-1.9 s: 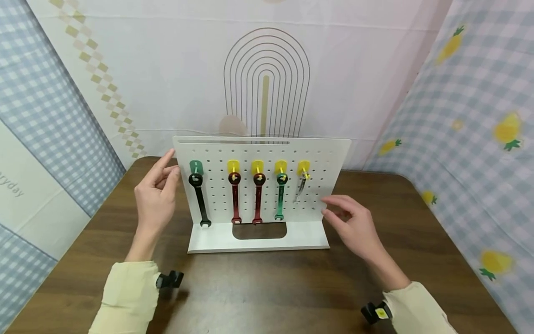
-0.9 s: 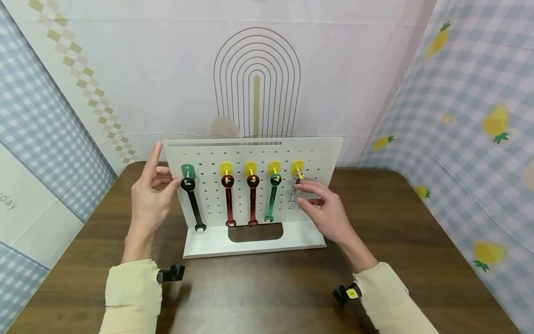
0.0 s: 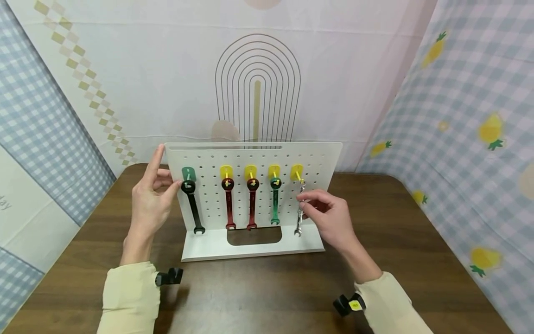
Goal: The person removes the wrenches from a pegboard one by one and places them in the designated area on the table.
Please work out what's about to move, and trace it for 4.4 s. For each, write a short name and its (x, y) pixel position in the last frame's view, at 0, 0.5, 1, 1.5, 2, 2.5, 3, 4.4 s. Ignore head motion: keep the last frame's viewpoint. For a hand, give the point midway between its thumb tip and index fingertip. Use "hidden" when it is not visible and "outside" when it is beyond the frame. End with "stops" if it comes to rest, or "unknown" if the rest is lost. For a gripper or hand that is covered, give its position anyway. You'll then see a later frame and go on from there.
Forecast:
small silver wrench: (300, 208) (308, 207) (322, 209) (331, 211) (339, 213) (350, 216) (361, 220) (386, 224)
right hand: (300, 201) (308, 198) (321, 200) (331, 202) (338, 204) (349, 207) (358, 210) (384, 213)

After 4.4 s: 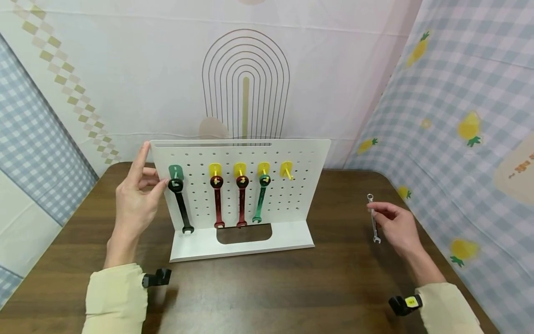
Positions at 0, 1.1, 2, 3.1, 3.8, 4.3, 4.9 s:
small silver wrench: (373, 219) (382, 226) (383, 233) (385, 236) stops
right hand: (371, 208) (381, 216) (381, 224) (382, 227) (383, 228) (389, 227) (384, 215)

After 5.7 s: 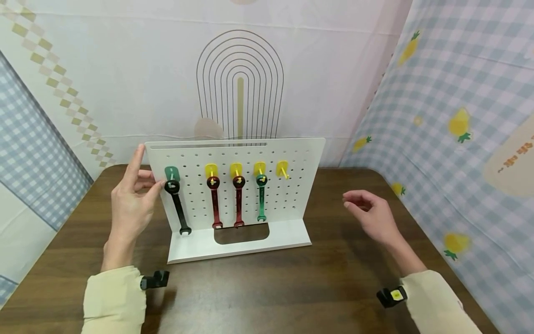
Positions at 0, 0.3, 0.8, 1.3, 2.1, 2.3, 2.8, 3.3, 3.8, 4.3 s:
right hand: (345, 200) (337, 200) (327, 202) (311, 208) (295, 208) (291, 208) (280, 211) (272, 212) (265, 209) (261, 208)

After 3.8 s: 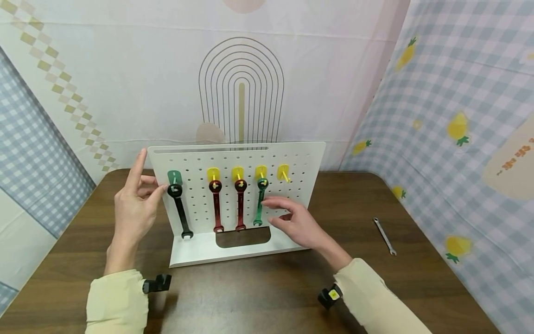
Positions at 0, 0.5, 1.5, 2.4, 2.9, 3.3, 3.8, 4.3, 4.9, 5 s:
green ratchet wrench: (260, 202) (260, 202) (265, 213) (266, 219) (267, 220) (267, 218) (275, 217) (282, 219) (293, 225) (294, 225)
right hand: (267, 211) (263, 211) (266, 216) (266, 218) (267, 218) (268, 217) (275, 216) (282, 218) (293, 222) (293, 222)

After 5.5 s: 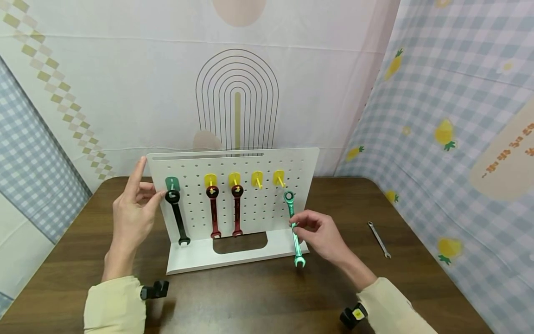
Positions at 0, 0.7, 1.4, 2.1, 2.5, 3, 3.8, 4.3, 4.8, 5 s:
green ratchet wrench: (295, 229) (300, 229) (306, 230) (313, 230) (317, 230) (323, 232) (332, 233) (337, 234) (342, 236) (344, 236)
right hand: (294, 226) (299, 226) (306, 226) (312, 226) (316, 226) (321, 227) (330, 227) (335, 229) (340, 229) (342, 229)

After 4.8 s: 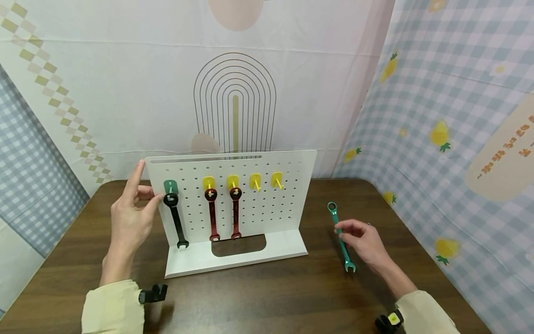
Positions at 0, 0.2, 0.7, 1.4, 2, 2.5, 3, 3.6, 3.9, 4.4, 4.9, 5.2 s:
green ratchet wrench: (340, 238) (342, 238) (348, 237) (353, 237) (359, 239) (363, 242) (365, 245) (367, 245) stops
right hand: (339, 230) (340, 230) (346, 230) (351, 230) (356, 232) (361, 236) (363, 238) (365, 238) (366, 237) (367, 238) (370, 238) (366, 233)

